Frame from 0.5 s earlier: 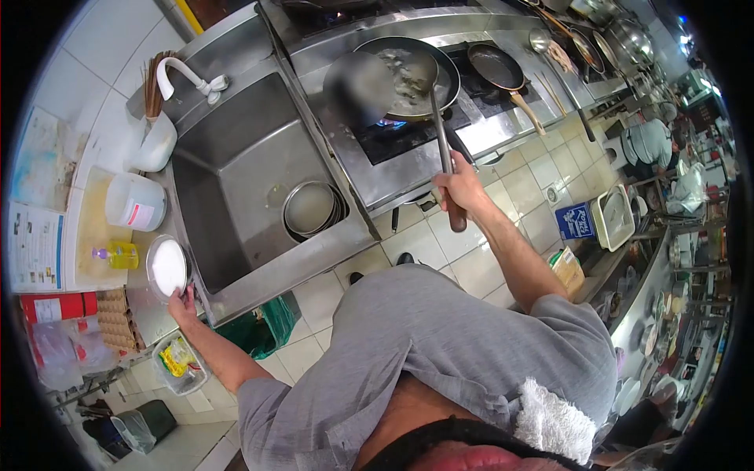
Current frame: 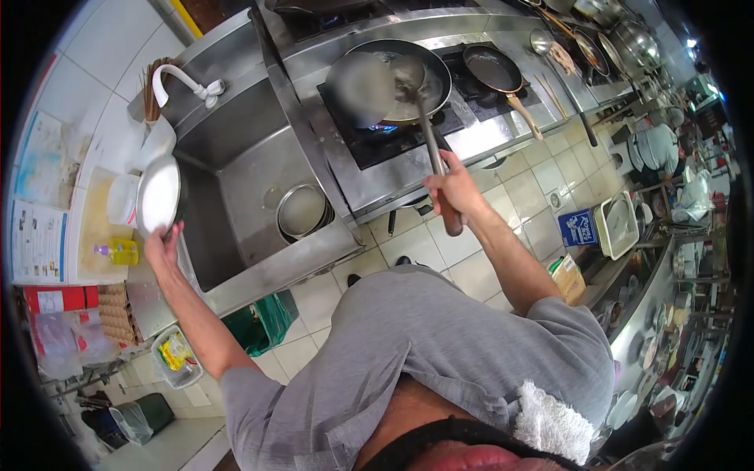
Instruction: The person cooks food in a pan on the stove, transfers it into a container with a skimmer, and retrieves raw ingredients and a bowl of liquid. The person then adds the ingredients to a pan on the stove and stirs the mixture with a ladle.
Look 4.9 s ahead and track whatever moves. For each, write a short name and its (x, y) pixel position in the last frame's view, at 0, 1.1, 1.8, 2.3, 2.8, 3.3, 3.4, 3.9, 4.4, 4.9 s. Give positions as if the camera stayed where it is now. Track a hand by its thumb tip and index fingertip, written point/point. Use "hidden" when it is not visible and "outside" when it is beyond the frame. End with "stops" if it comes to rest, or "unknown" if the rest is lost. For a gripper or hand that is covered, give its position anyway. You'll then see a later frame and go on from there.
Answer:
metal bowl of white liquid: (158, 197) (324, 35) (330, 28) (338, 34) stops
left hand: (161, 226)/(165, 222) (300, 50)/(295, 43) (310, 47)/(302, 41) (313, 48)/(309, 42) (311, 52)/(304, 42) (307, 52)/(301, 43) (311, 53)/(303, 41) stops
right hand: (431, 181)/(441, 151) (438, 174)/(442, 151) (444, 154)/(443, 137) (437, 177)/(446, 150) (427, 185)/(434, 163) (438, 167)/(440, 152) (442, 160)/(440, 144) (433, 170)/(442, 144) (418, 179)/(429, 151) (411, 184)/(421, 157)

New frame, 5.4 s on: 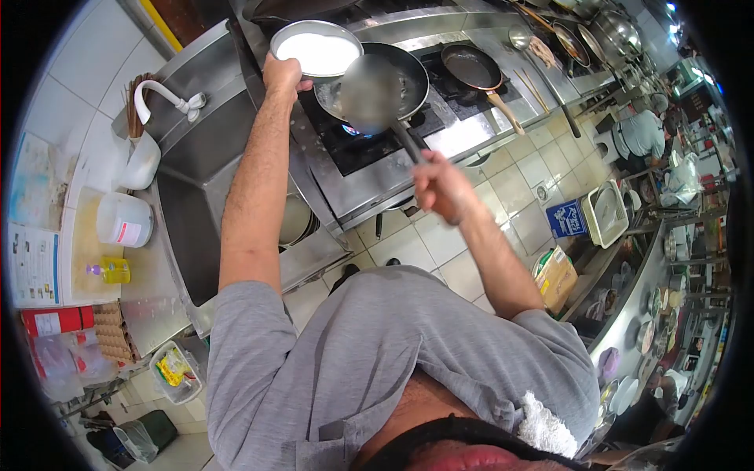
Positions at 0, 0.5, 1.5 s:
metal bowl of white liquid: (317, 48) (313, 53) (221, 59)
left hand: (292, 63)/(287, 50) (291, 64)/(279, 48) (204, 94)/(209, 89)

